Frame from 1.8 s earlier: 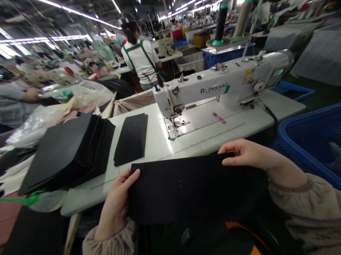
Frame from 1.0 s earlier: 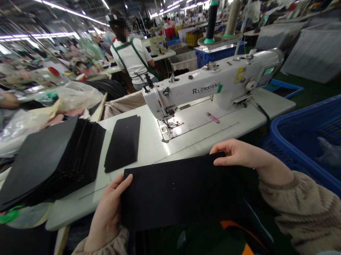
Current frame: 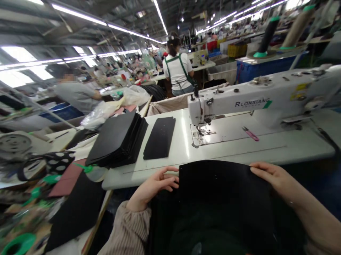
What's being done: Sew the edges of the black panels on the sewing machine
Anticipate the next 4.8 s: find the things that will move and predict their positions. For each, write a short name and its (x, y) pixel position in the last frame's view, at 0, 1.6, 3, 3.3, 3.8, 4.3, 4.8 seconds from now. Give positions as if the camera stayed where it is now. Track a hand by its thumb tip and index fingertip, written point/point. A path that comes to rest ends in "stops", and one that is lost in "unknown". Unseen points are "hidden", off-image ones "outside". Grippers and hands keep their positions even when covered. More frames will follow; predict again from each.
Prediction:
single black panel: (224, 198) (199, 159) hidden hidden hidden hidden hidden
thin stack of black panels: (160, 137) (154, 136) (175, 178) (169, 183) outside (58, 205) (66, 202)
left hand: (174, 176)/(176, 168) (159, 154)/(161, 145) (152, 176)/(159, 168) (146, 211)/(150, 188) outside (48, 207)/(44, 200) (54, 204)/(50, 200)
right hand: (251, 171)/(246, 172) (212, 162)/(212, 160) (192, 190)/(189, 179) (181, 175)/(182, 165) (146, 183)/(149, 168) (177, 163)/(178, 158) (179, 163)/(179, 161)

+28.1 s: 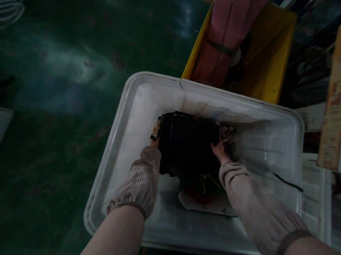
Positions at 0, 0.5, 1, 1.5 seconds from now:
right hand: (211, 142)/(220, 135) (216, 146)/(218, 144) (214, 149)/(221, 142) (208, 149)/(212, 142)

